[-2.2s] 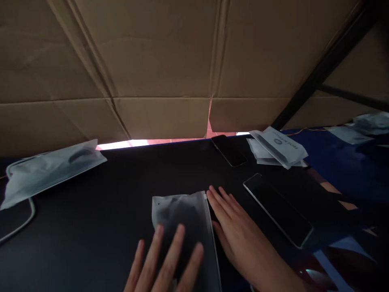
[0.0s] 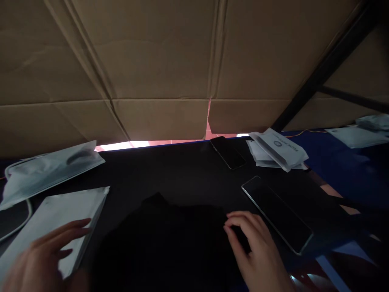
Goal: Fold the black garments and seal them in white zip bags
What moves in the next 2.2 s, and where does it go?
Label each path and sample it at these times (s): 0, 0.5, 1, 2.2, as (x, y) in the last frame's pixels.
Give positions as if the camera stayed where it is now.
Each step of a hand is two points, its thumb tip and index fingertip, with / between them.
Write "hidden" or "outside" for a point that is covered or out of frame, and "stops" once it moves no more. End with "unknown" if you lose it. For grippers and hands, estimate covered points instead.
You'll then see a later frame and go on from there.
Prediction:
black garment: (163, 247) (170, 248) (170, 241) (166, 230)
right hand: (233, 227)/(225, 227) (232, 231)/(221, 230) (232, 214)/(231, 215) (210, 235)/(200, 200)

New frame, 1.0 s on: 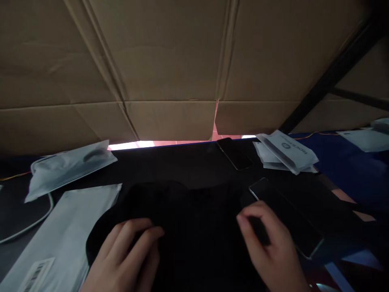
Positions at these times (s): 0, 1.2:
black garment: (179, 237) (174, 226)
right hand: (239, 213)/(238, 214) (217, 233)/(207, 199)

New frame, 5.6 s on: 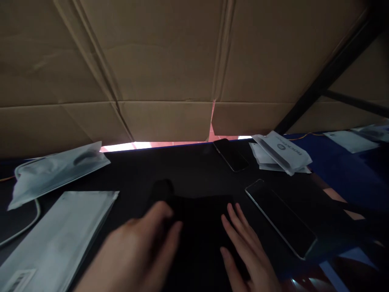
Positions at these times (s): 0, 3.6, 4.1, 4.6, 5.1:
white zip bag: (60, 241) (155, 237) (147, 236) (152, 235) (159, 232)
black garment: (191, 239) (210, 220) (210, 220) (212, 233) (204, 239)
right hand: (229, 244)/(220, 217) (181, 246)/(171, 257) (181, 268)/(174, 263) (219, 239)/(209, 226) (167, 257)/(173, 249)

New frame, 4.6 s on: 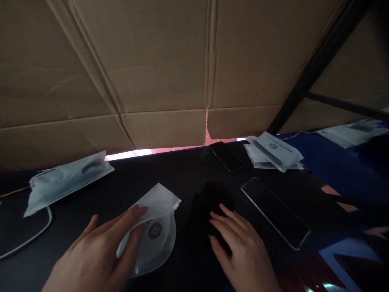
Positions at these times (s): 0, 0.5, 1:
black garment: (208, 225) (200, 231) (185, 233)
right hand: (216, 232)/(207, 222) (169, 252)/(174, 244) outside

